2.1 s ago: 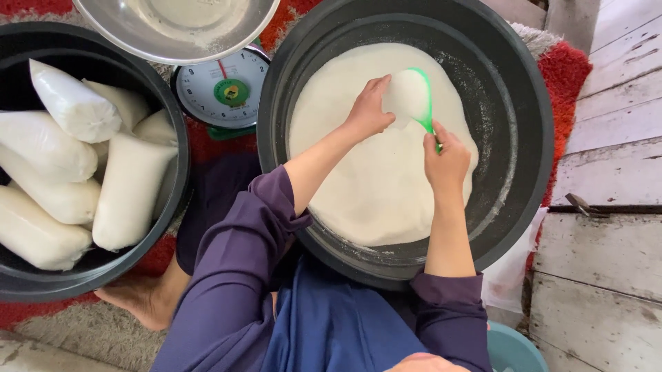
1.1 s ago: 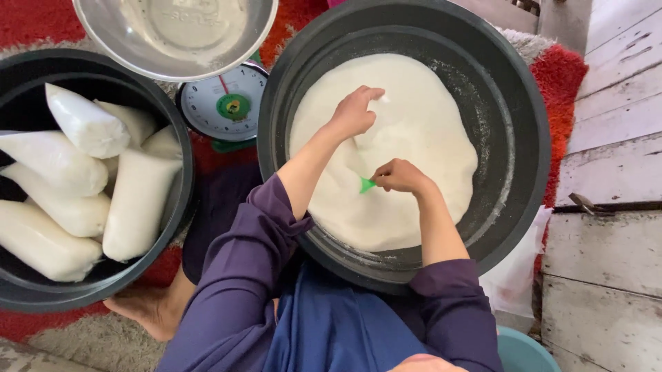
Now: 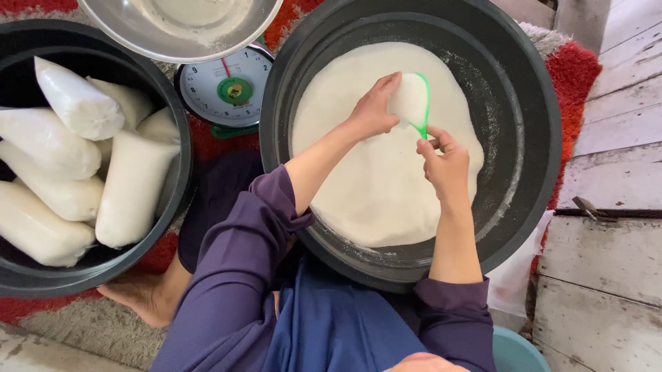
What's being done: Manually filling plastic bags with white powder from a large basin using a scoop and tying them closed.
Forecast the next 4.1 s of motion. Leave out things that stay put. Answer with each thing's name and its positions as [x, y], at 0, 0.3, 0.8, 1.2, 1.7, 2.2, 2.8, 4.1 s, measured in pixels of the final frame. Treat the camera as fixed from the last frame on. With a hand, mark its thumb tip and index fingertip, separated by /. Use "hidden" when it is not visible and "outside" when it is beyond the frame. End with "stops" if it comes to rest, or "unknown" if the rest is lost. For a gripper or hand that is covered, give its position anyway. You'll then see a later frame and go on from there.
green plastic scoop: [417, 103] [411, 108] [429, 103] [376, 166] [348, 182] [422, 130] [423, 99] [356, 176]
clear plastic bag: [394, 116] [395, 116] [391, 119] [384, 118] [378, 122] [383, 118] [390, 117] [383, 122]
left hand: [387, 124]/[398, 75] [388, 125]/[397, 75] [384, 123]/[394, 76] [373, 110]/[393, 82] [376, 114]/[395, 80] [378, 111]/[395, 77] [382, 114]/[390, 77] [373, 110]/[398, 94]
right hand: [424, 142]/[426, 128] [412, 145]/[418, 130] [437, 145]/[445, 128] [412, 182]/[403, 166] [379, 181]/[372, 176] [455, 159]/[448, 147] [437, 139]/[440, 123] [378, 182]/[371, 176]

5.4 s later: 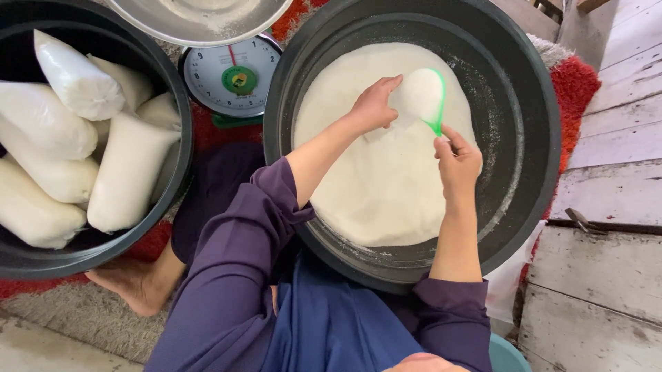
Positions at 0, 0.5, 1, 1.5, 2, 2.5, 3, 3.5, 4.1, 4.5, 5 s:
green plastic scoop: [429, 100] [422, 99] [457, 88] [376, 139] [348, 165] [416, 152] [450, 90] [429, 91] [465, 87] [464, 78] [412, 156]
clear plastic bag: [393, 118] [395, 116] [383, 117] [390, 111] [390, 113] [392, 116] [401, 115] [405, 112] [415, 113] [417, 116] [392, 111]
left hand: [386, 122]/[399, 79] [386, 117]/[396, 80] [385, 105]/[399, 70] [384, 100]/[401, 71] [386, 107]/[403, 75] [385, 106]/[403, 75] [393, 109]/[404, 68] [393, 108]/[401, 69] [399, 117]/[420, 79] [401, 117]/[427, 80] [384, 96]/[398, 63]
right hand: [440, 142]/[442, 128] [429, 139]/[434, 123] [459, 141]/[467, 121] [405, 165]/[402, 148] [365, 174]/[356, 169] [454, 177]/[443, 166] [455, 138]/[457, 121] [427, 140]/[437, 122] [435, 123]/[439, 123] [438, 136]/[444, 133] [451, 178]/[449, 178]

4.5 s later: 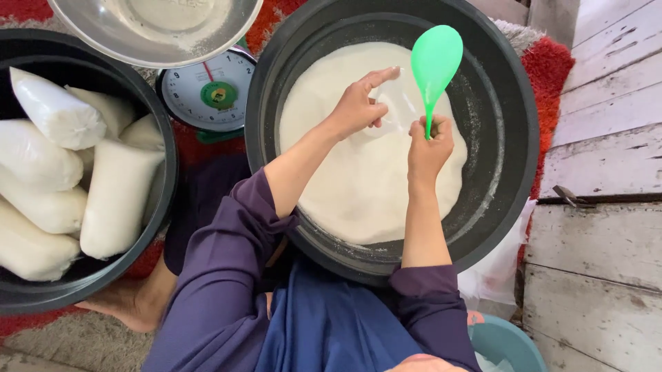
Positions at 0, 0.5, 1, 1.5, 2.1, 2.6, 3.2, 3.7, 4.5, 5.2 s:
green plastic scoop: [434, 65] [394, 149] [332, 152] [368, 151] [439, 83] [419, 81] [369, 157] [346, 163] [410, 85] [415, 121]
clear plastic bag: [393, 109] [369, 106] [381, 110] [380, 106] [385, 108] [385, 103] [381, 101] [379, 101] [379, 105] [391, 116]
left hand: [377, 111]/[398, 72] [359, 93]/[369, 59] [368, 106]/[389, 70] [366, 104]/[385, 68] [376, 109]/[392, 65] [376, 105]/[386, 64] [368, 96]/[379, 58] [367, 98]/[381, 59] [368, 100]/[381, 62] [374, 117]/[403, 85]
right hand: [416, 126]/[422, 122] [435, 166]/[433, 166] [348, 161]/[350, 160] [409, 165]/[402, 164] [457, 134]/[454, 122] [434, 133]/[438, 119] [410, 172]/[409, 163] [388, 167]/[382, 164] [426, 132]/[432, 120] [391, 138]/[402, 138]

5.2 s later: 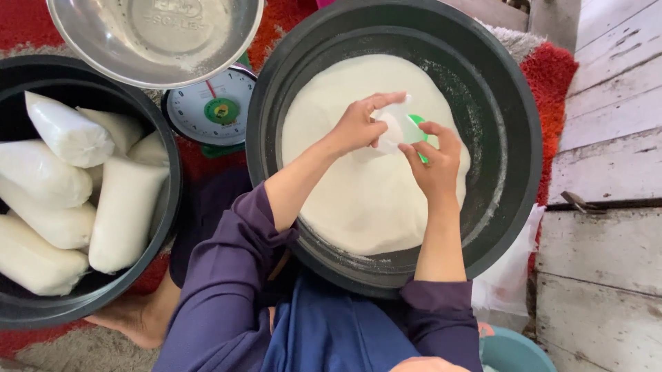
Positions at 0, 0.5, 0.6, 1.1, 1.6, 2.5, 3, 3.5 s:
clear plastic bag: [393, 126] [386, 133] [385, 134] [390, 139] [388, 143] [446, 156] [438, 156] [435, 159]
left hand: [376, 128]/[404, 96] [375, 126]/[401, 97] [372, 127]/[399, 98] [379, 139]/[411, 102] [373, 132]/[399, 91] [415, 159]/[414, 130] [411, 138]/[403, 106] [411, 128]/[408, 96]
right hand: [393, 148]/[405, 147] [400, 154]/[402, 147] [395, 148]/[402, 142] [410, 135]/[416, 140] [428, 151]/[437, 127] [501, 146]/[473, 138] [488, 139]/[458, 142] [466, 139]/[450, 138]

